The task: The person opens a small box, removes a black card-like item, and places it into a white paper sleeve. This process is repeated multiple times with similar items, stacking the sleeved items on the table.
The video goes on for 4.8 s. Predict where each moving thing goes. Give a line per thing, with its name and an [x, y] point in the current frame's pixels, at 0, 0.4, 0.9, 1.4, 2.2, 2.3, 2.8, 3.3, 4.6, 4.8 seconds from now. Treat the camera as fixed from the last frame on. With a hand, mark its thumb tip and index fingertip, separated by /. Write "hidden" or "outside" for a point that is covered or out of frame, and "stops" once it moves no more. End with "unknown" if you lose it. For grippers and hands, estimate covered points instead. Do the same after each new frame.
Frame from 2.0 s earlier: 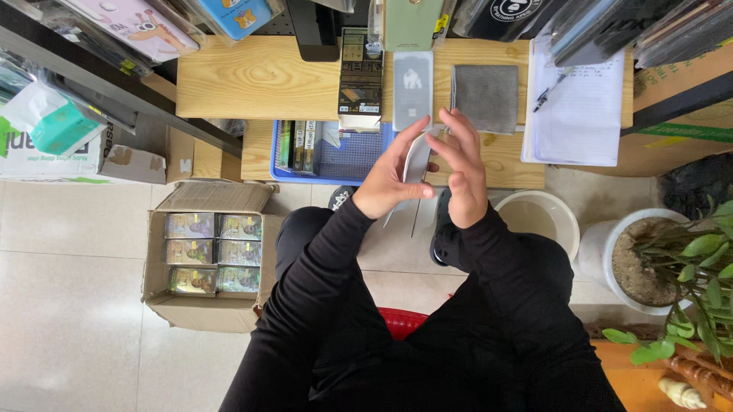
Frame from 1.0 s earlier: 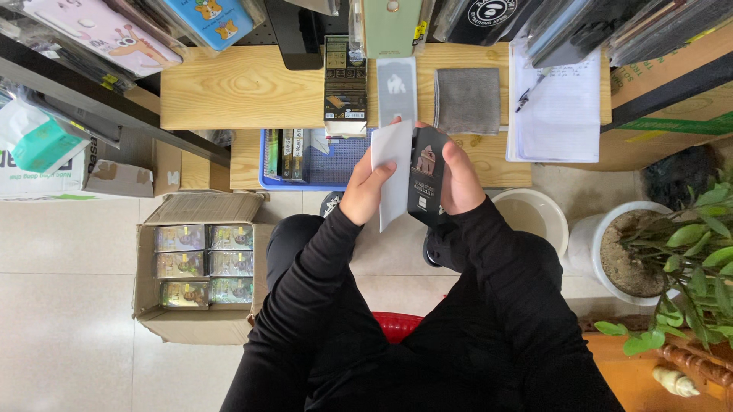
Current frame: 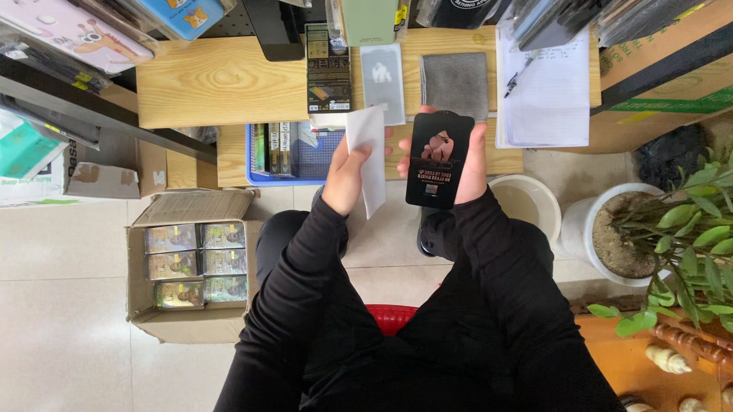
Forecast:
black screen protector with gorilla logo: [439, 159] [440, 153] [441, 151] [435, 154] [436, 154] [437, 156] [437, 161] [435, 160] [394, 152] [392, 155]
white paper sleeve: [368, 158] [376, 162] [377, 163] [377, 150] [379, 152] [377, 152] [376, 151] [376, 152] [380, 186] [380, 190]
left hand: [368, 152]/[377, 125] [387, 160]/[394, 133] [383, 155]/[396, 139] [390, 153]/[383, 126] [391, 156]/[380, 133] [389, 154]/[380, 131] [387, 150]/[378, 127] [389, 149]/[380, 125] [370, 143]/[408, 148] [357, 141]/[414, 158]
right hand: [492, 134]/[422, 118] [490, 121]/[421, 113] [491, 116]/[416, 128] [475, 124]/[417, 115] [484, 120]/[409, 131] [487, 121]/[405, 135] [483, 129]/[409, 145] [481, 129]/[421, 154] [423, 140]/[420, 116] [420, 151]/[422, 120]

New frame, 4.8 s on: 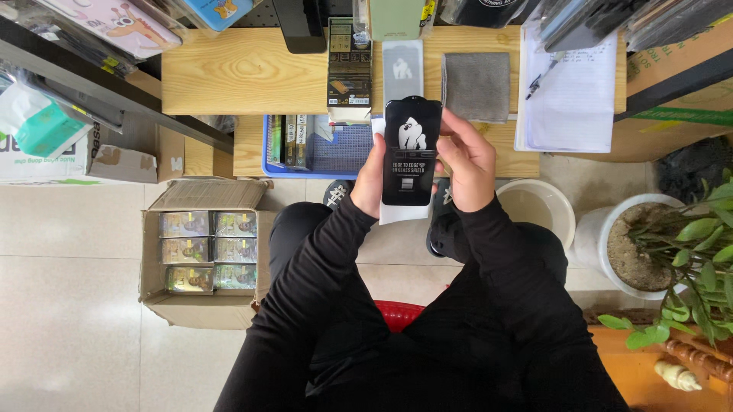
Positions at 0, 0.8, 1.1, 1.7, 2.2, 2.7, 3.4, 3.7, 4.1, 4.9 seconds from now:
black screen protector with gorilla logo: [411, 151] [410, 158] [410, 155] [429, 181] [498, 142] [474, 169] [510, 137] [510, 135] [476, 132] [413, 173]
white paper sleeve: [396, 185] [396, 188] [396, 187] [412, 206] [407, 168] [408, 160] [426, 201] [429, 206] [435, 207] [413, 173]
left hand: [376, 135]/[433, 155] [377, 136]/[437, 166] [377, 138]/[436, 164] [407, 154]/[453, 177] [411, 156]/[406, 174] [405, 166]/[409, 159] [435, 197]/[413, 202] [437, 204]/[420, 207] [444, 198]/[448, 192] [423, 157]/[416, 152]
right hand: [439, 148]/[443, 117] [439, 160]/[442, 128] [437, 158]/[442, 126] [467, 159]/[436, 112] [550, 111]/[507, 82] [513, 147]/[479, 107] [578, 111]/[525, 79] [571, 107]/[517, 79] [526, 111]/[493, 78] [437, 152]/[425, 127]

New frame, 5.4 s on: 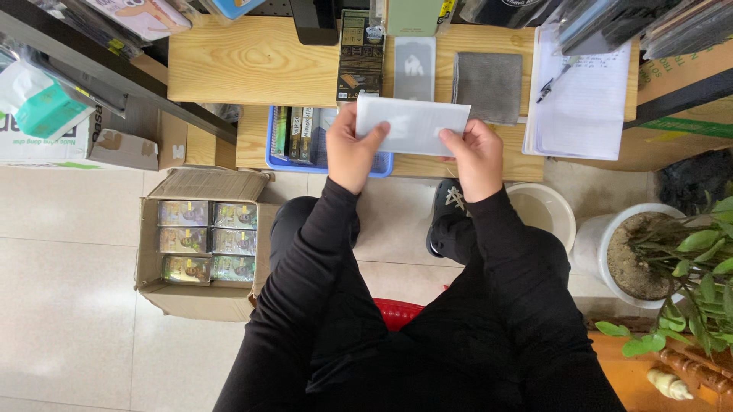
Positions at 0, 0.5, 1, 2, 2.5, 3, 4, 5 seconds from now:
black screen protector with gorilla logo: [412, 126] [424, 133] [419, 125] [428, 131] [418, 126] [425, 100] [360, 59] [360, 59]
white paper sleeve: [412, 126] [424, 133] [419, 125] [428, 131] [418, 126] [425, 100] [360, 59] [360, 59]
black screen protector with gorilla logo: [413, 72] [413, 72] [413, 72] [413, 72] [413, 72] [413, 72] [413, 72] [408, 93]
white paper sleeve: [413, 72] [413, 72] [413, 72] [413, 72] [413, 72] [413, 72] [413, 72] [408, 93]
left hand: [387, 130]/[373, 118] [412, 145]/[385, 130] [390, 126]/[387, 119] [419, 146]/[390, 129] [401, 129]/[387, 124] [378, 123]/[367, 105] [417, 151]/[416, 139] [387, 135]/[390, 130]
right hand: [440, 139]/[448, 141] [421, 143]/[458, 141] [441, 130]/[453, 133] [426, 143]/[455, 134] [438, 132]/[448, 129] [452, 131]/[447, 116] [355, 113]/[353, 92] [436, 132]/[429, 124]

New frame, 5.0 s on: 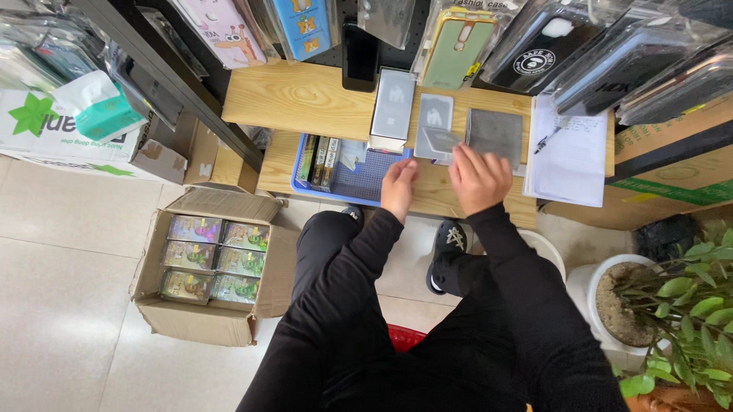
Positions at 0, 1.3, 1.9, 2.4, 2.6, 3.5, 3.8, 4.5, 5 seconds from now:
black screen protector with gorilla logo: [439, 132] [438, 178] [472, 214] [509, 186] [482, 193] [445, 204] [442, 205] [409, 175] [434, 201]
white paper sleeve: [439, 132] [437, 188] [463, 233] [464, 242] [459, 240] [440, 215] [437, 212] [405, 180] [427, 203]
left hand: [415, 165]/[416, 163] [435, 163]/[453, 164] [460, 206]/[486, 217] [465, 226]/[505, 229] [458, 202]/[500, 218] [427, 173]/[470, 200] [428, 174]/[461, 186] [387, 148]/[431, 150] [416, 174]/[443, 181]
right hand: [460, 164]/[455, 156] [425, 218]/[426, 230] [515, 192]/[482, 163] [559, 170]/[533, 144] [530, 171]/[507, 147] [483, 193]/[478, 158] [465, 205]/[465, 164] [405, 263]/[389, 228] [451, 222]/[437, 184]

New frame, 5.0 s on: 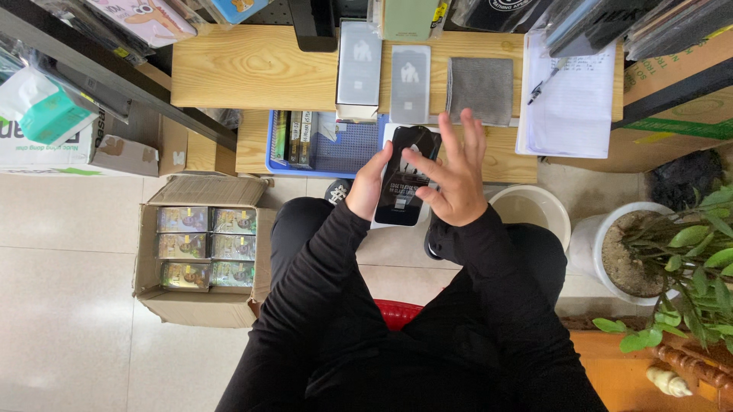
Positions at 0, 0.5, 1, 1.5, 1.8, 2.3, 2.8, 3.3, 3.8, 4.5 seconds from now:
black screen protector with gorilla logo: [407, 175] [403, 174] [385, 156] [409, 189] [412, 189] [412, 184] [408, 174] [382, 152] [351, 134] [355, 133]
white paper sleeve: [399, 177] [394, 173] [381, 160] [407, 181] [410, 182] [409, 179] [408, 179] [379, 150] [351, 134] [362, 152]
left hand: [383, 145]/[415, 150] [386, 142]/[420, 147] [363, 129]/[398, 107] [406, 159]/[427, 158] [412, 163]/[434, 164] [405, 154]/[431, 152] [389, 145]/[423, 146] [355, 124]/[403, 122] [315, 113]/[365, 99] [313, 116]/[330, 91]
right hand: [419, 203]/[402, 159] [420, 211]/[411, 157] [377, 246]/[356, 209] [421, 203]/[403, 159] [434, 194]/[428, 139] [430, 186]/[424, 135] [434, 180]/[439, 125] [425, 189]/[407, 145] [415, 205]/[388, 173] [404, 211]/[399, 162]

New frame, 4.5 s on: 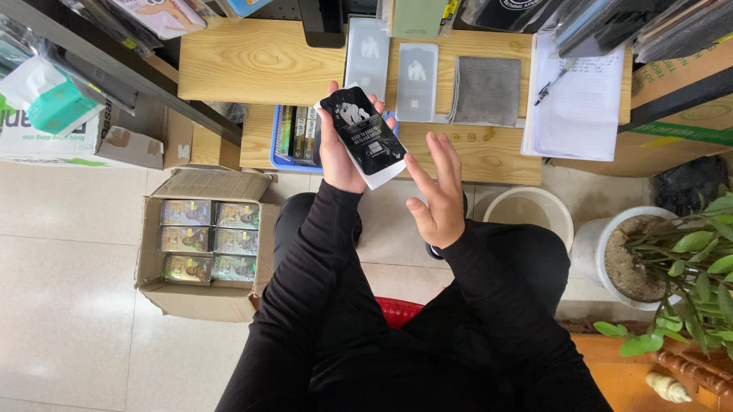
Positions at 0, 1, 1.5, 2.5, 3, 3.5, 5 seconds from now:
black screen protector with gorilla logo: [362, 130] [376, 136] [369, 135] [417, 179] [432, 196] [429, 163] [471, 153]
white paper sleeve: [369, 149] [379, 153] [374, 153] [399, 188] [416, 190] [405, 162] [396, 156]
left hand: [321, 112]/[338, 87] [336, 117]/[354, 95] [327, 114]/[351, 93] [412, 145]/[432, 128] [441, 177]/[446, 142] [415, 146]/[416, 109] [393, 140]/[406, 135]
right hand: [410, 209]/[406, 160] [406, 220]/[393, 177] [420, 204]/[414, 159] [427, 213]/[407, 177] [465, 179]/[454, 136] [431, 173]/[446, 130] [508, 155]/[466, 132]

